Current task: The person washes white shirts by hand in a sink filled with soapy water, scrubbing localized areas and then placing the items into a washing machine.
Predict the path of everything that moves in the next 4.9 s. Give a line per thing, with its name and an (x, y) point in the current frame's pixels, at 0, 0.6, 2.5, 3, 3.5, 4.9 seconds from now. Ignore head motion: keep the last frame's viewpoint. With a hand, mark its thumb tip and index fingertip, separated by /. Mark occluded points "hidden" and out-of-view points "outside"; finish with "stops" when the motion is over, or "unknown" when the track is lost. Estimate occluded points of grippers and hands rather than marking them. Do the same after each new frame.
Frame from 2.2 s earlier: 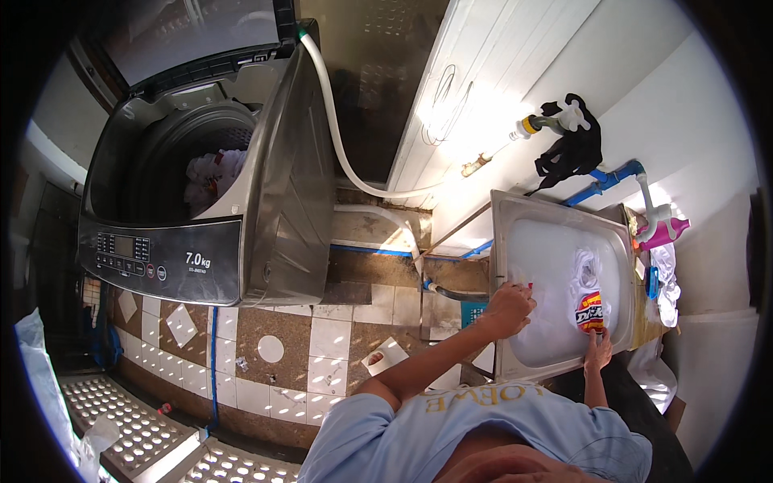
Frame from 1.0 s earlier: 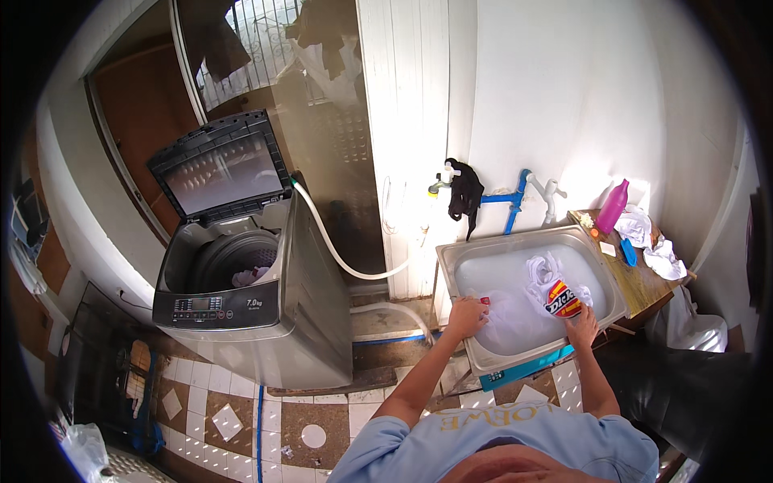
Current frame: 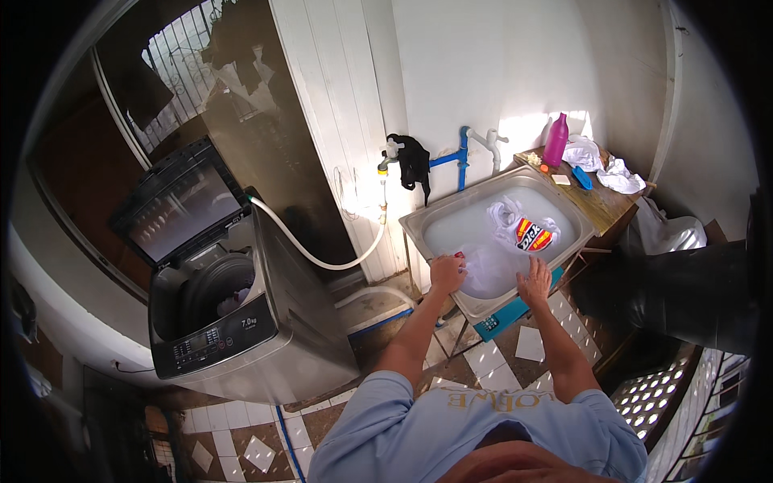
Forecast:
white T-shirt with large Dickies logo: (523, 228) (523, 228) (513, 206) (514, 205) (511, 207) (517, 230)
white shirt with small red label and yellow stain: (487, 267) (485, 267) (489, 236) stops
left hand: (465, 272)/(462, 269) (467, 271)/(465, 268) (511, 222)/(493, 212) (525, 216)/(520, 216) (515, 217)/(502, 213) (492, 212)/(476, 205)
right hand: (520, 275)/(534, 255) (513, 294)/(521, 280) (517, 212)/(506, 213) (516, 215)/(504, 215) (520, 216)/(510, 223) (507, 207)/(510, 197)

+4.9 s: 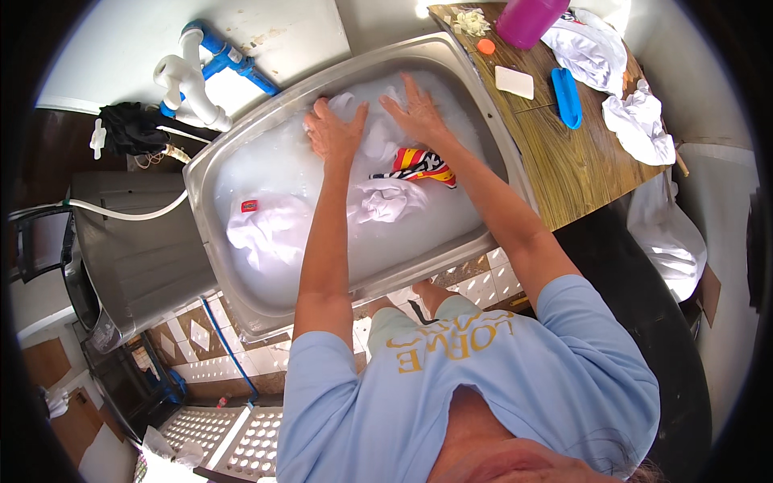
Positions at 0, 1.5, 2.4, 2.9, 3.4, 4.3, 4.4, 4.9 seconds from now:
white T-shirt with large Dickies logo: (389, 157) (397, 172) (385, 95) (447, 80) (384, 126) (395, 116) (394, 134) (386, 147)
left hand: (357, 111)/(329, 98) (353, 129)/(347, 130) (405, 169)/(337, 115) (379, 103)/(371, 84) (388, 131)/(376, 59) (350, 99)/(349, 75) (356, 120)/(349, 95) (331, 157)/(354, 130)
right hand: (388, 105)/(409, 81) (414, 106)/(417, 98) (364, 6)/(359, 11) outside (377, 146)/(389, 72) (458, 105)/(398, 109) (458, 107)/(394, 103) (423, 112)/(407, 75)

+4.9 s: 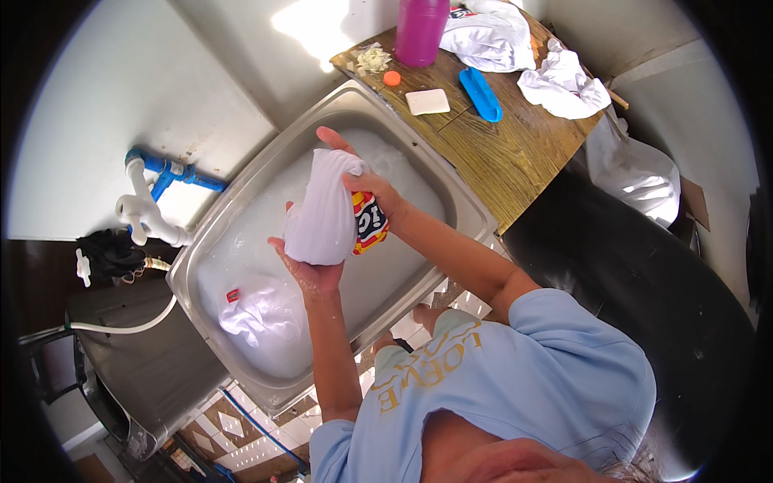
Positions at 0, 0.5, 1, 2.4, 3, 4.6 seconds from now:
white T-shirt with large Dickies logo: (331, 211) (350, 204) (359, 216) outside outside outside
left hand: (288, 235)/(300, 203) (346, 211)/(335, 196) (402, 232)/(403, 216) outside outside outside
right hand: (348, 172)/(326, 140) (350, 160)/(340, 175) (329, 231)/(322, 230) (213, 481)/(211, 477) outside outside

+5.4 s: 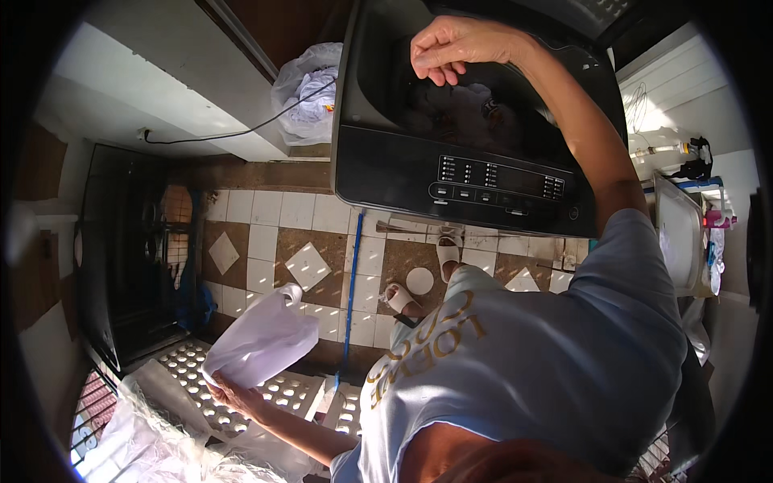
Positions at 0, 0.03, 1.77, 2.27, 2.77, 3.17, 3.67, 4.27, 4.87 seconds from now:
white T-shirt with large Dickies logo: (263, 338) (265, 338) (243, 295) (174, 326) (202, 344) (236, 324) (227, 324) (283, 372) (257, 365)
white T-shirt with large Dickies logo: hidden hidden (530, 17) (234, 56) (70, 256) (190, 260) (233, 330) (293, 366) (274, 361)
white T-shirt with large Dickies logo: hidden hidden hidden hidden hidden hidden hidden (423, 129) (477, 57)
left hand: (210, 370)/(207, 364) (209, 370)/(207, 365) (152, 327)/(153, 308) (106, 404)/(85, 367) (123, 386)/(116, 373) (181, 341)/(183, 336) (148, 393)/(143, 371) (188, 415)/(187, 403) (209, 280)/(211, 263)
right hand: (408, 70)/(415, 78) (439, 73)/(447, 79) unknown

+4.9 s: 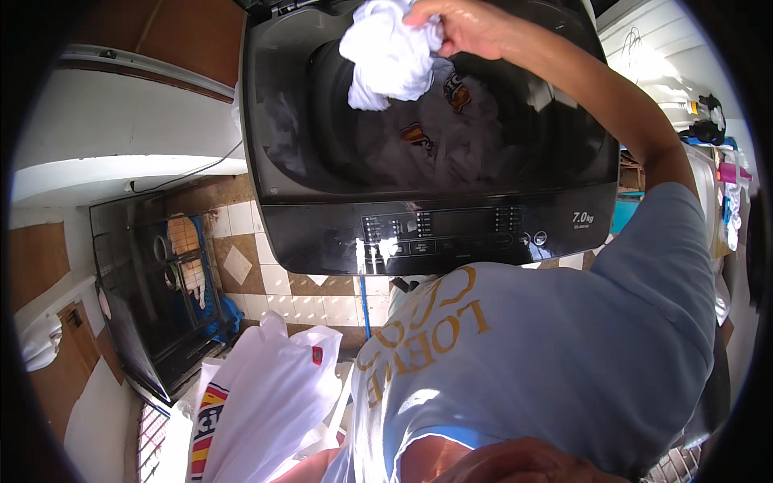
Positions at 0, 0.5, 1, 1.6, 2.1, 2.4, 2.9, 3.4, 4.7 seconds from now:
white T-shirt with large Dickies logo: (263, 405) (108, 380) (234, 121) (430, 127) hidden hidden hidden hidden hidden
white T-shirt with large Dickies logo: (275, 398) (117, 387) (255, 114) (433, 127) hidden hidden hidden hidden hidden
white T-shirt with large Dickies logo: (390, 54) (638, 78) (687, 169) (698, 243) (400, 437) (180, 373) (182, 352) (185, 356) (445, 112)
left hand: (209, 357)/(207, 339) (154, 270)/(159, 240) (105, 55)/(131, 34) (336, 75)/(323, 47) outside/(171, 424) (145, 401)/(148, 386) (164, 380)/(167, 376) (124, 366)/(133, 359) (368, 173)/(358, 141)

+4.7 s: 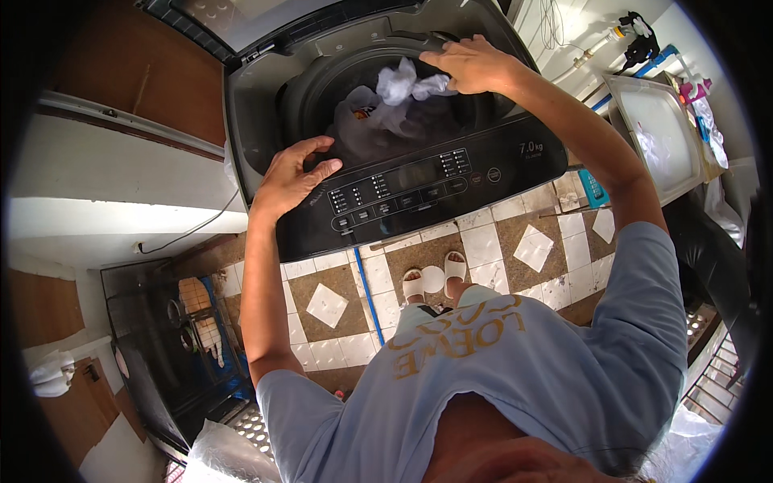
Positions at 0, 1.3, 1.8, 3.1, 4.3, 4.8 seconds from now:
white shirt with small red label and yellow stain: (650, 147) (650, 147) (650, 147) (654, 145) (687, 138) (672, 138)
left hand: (335, 164)/(325, 144) (626, 194)/(624, 189) (619, 115)/(622, 111) (644, 132)/(639, 129) (686, 124)/(683, 123) (674, 130)/(671, 128)
right hand: (438, 75)/(417, 50) (614, 311)/(613, 308) (674, 237)/(673, 232) (663, 126)/(661, 128) (691, 117)/(690, 120) (674, 116)/(673, 117)

